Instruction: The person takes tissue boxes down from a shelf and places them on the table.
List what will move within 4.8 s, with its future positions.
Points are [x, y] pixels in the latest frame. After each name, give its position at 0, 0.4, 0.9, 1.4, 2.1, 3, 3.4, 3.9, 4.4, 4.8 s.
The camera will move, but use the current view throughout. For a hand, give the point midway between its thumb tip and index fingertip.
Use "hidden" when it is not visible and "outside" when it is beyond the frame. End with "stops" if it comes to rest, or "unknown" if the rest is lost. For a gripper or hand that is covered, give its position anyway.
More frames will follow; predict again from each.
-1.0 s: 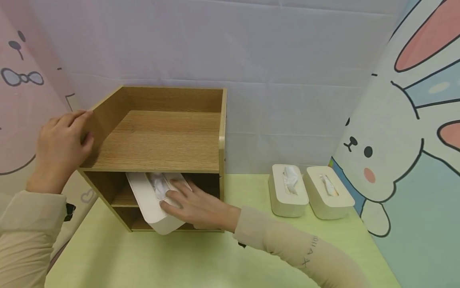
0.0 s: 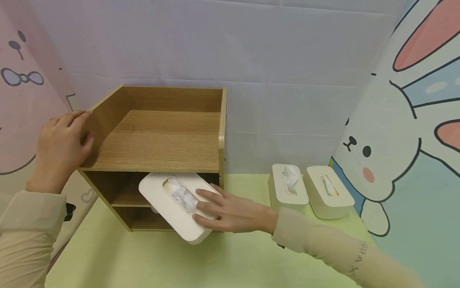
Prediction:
white tissue box: [180, 205] [187, 207] [195, 217] [210, 233] [234, 246] [254, 232] [257, 219] [252, 207] [250, 197] [249, 190]
right hand: [203, 217] [213, 220] [223, 233] [238, 248] [261, 265] [275, 250] [270, 237] [261, 222] [253, 211] [249, 203]

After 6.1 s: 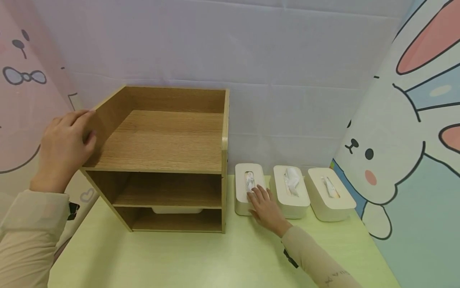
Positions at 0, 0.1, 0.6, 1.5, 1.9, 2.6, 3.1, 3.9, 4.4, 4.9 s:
right hand: [248, 201] [247, 202] [236, 211] [216, 241] [200, 238] [192, 220] [190, 212] [198, 212] stops

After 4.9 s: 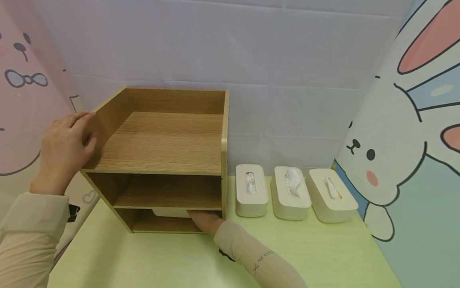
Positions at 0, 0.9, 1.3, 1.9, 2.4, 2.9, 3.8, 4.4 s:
white tissue box: [174, 213] [174, 213] [174, 216] [174, 220] [176, 223] [180, 228] [188, 242] [197, 254]
right hand: [197, 212] [191, 211] [188, 216] [190, 218] [193, 221] [198, 230] [208, 250] [217, 261]

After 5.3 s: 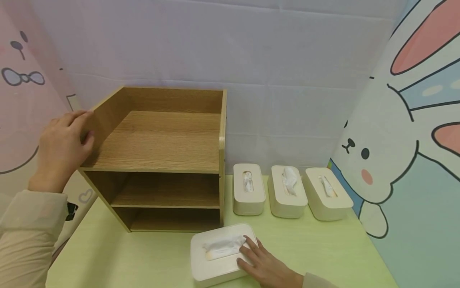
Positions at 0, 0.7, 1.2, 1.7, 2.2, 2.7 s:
white tissue box: [224, 254] [250, 245] [261, 233] [263, 227] stops
right hand: [239, 275] [271, 256] [276, 247] [276, 240] [278, 238] [277, 234]

